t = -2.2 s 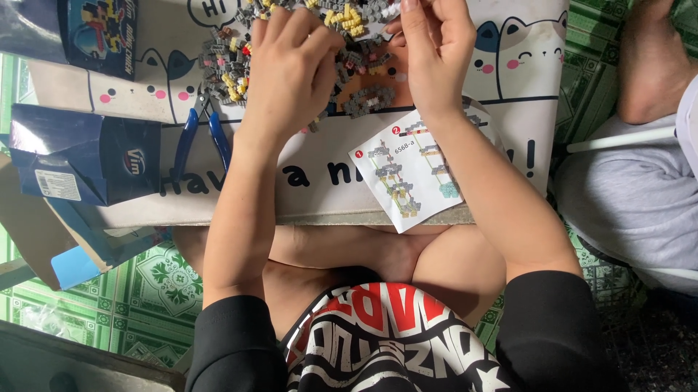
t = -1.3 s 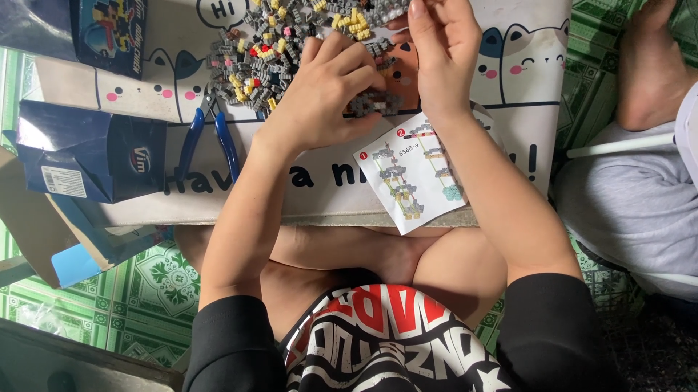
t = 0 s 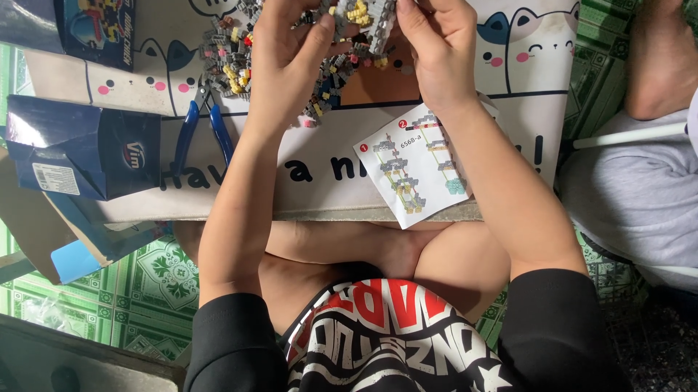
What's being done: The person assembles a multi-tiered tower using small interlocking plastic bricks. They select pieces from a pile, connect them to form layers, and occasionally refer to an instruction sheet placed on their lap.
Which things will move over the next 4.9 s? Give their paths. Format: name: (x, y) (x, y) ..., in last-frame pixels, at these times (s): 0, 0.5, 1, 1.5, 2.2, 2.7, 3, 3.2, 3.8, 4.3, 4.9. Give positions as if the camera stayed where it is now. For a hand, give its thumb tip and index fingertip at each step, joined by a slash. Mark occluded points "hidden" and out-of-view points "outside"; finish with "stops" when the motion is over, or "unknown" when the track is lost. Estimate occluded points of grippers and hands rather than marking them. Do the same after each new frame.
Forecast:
grey and white brick assembly: (369, 19) (359, 21) (355, 23) (359, 28) (345, 24) (348, 28) (353, 28) (353, 27) (350, 33) (356, 22) (361, 22)
left hand: (328, 25)/outside (335, 26)/outside (343, 32)/(334, 6) (334, 37)/(330, 9) (354, 47)/outside (345, 35)/(340, 7) (343, 37)/(337, 6) (345, 36)/(336, 10) (335, 33)/outside (311, 25)/(355, 14) (351, 36)/(354, 25)
right hand: (402, 5)/outside (379, 21)/outside (374, 23)/(375, 2) (382, 25)/(383, 8) (379, 30)/(384, 20) (371, 42)/(366, 13) (374, 35)/(375, 9) (372, 34)/(379, 10) (376, 30)/(371, 12) (381, 25)/(372, 11) (378, 32)/(368, 12)

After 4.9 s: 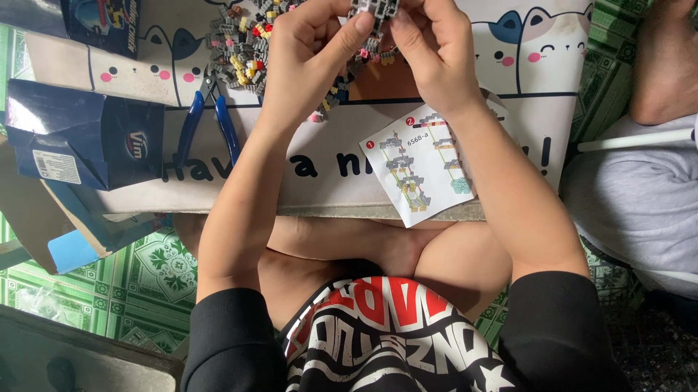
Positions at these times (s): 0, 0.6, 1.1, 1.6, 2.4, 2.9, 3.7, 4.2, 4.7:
grey and white brick assembly: (376, 12) (377, 16) (374, 31) (379, 33) (378, 27) (377, 23) (380, 13) (382, 10) (384, 17)
left hand: (366, 26)/(370, 15) (364, 22)/(356, 19) (359, 29)/(357, 12) (362, 30)/(361, 14) (373, 29)/(364, 12) (364, 27)/(359, 15) (358, 17)/outside (363, 22)/outside (366, 23)/outside
right hand: (393, 24)/(384, 2) (399, 17)/(388, 9) (401, 22)/(390, 21) (400, 25)/(386, 20) (400, 22)/(388, 11) (405, 35)/(391, 8) (382, 38)/(388, 5) (390, 28)/outside (392, 26)/outside

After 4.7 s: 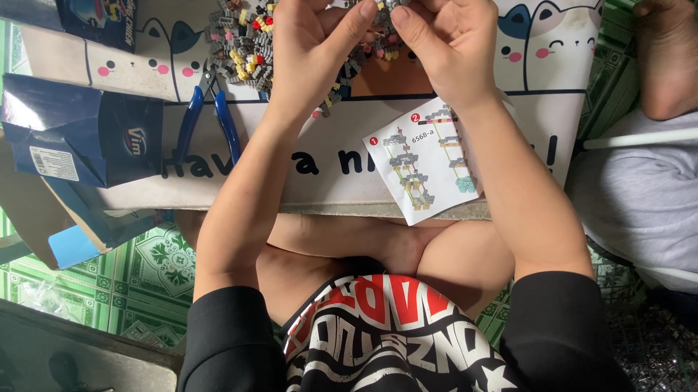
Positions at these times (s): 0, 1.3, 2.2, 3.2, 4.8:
grey and white brick assembly: (387, 10) (382, 13) (381, 13) (385, 16) (384, 24)
left hand: (369, 16)/outside (371, 21)/outside (370, 22)/outside (371, 24)/outside (371, 29)/(373, 10)
right hand: (395, 19)/outside (393, 17)/outside (394, 14)/outside (405, 8)/(402, 2) (399, 11)/(406, 10)

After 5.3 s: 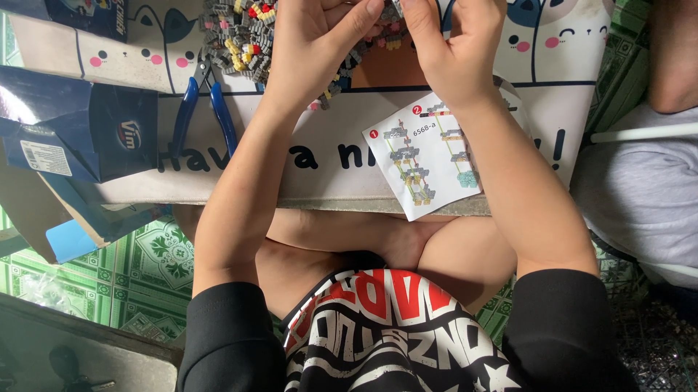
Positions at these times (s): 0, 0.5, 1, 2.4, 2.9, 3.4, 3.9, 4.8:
grey and white brick assembly: (390, 7) (387, 3) (390, 2) (392, 4) (386, 4) (377, 3) stops

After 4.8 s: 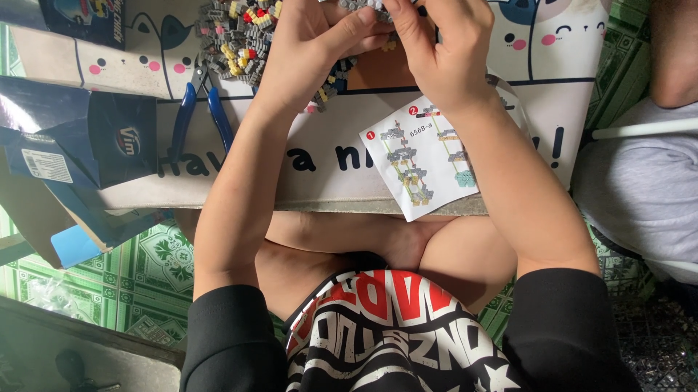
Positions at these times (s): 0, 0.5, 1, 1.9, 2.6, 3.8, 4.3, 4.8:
left hand: (367, 20)/outside (366, 19)/outside outside (351, 1)/outside (360, 11)/outside (370, 14)/outside stops
right hand: outside (390, 0)/outside outside outside (393, 6)/outside stops

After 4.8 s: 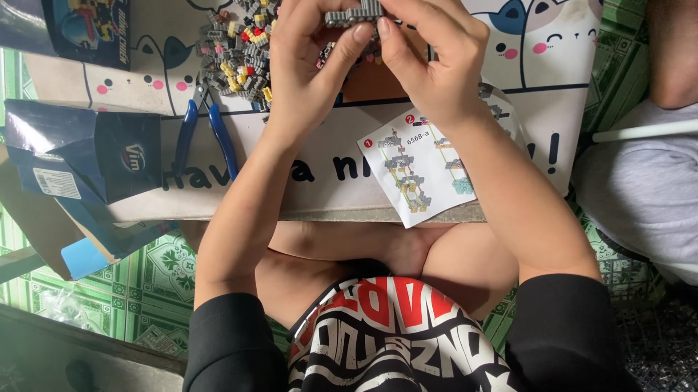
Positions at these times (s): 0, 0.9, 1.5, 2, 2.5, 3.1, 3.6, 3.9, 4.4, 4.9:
grey and white brick assembly: (353, 14) (353, 26) (369, 45) (354, 27) (369, 28) (375, 30) (380, 32) stops
left hand: (368, 30)/(357, 10) (373, 34)/(361, 23) (378, 46)/(370, 35) (324, 17)/(344, 5) (369, 28)/(362, 21) (363, 29)/(360, 23) (352, 31)/(350, 21) (365, 36)/(357, 8) stops
right hand: (384, 24)/outside (383, 29)/(386, 9) (391, 23)/(390, 14) (374, 59)/(372, 51) (380, 27)/(380, 18) (379, 34)/(374, 21) (412, 11)/(420, 36) (400, 20)/(406, 21) (398, 15)/(408, 13) (398, 16)/(405, 16)

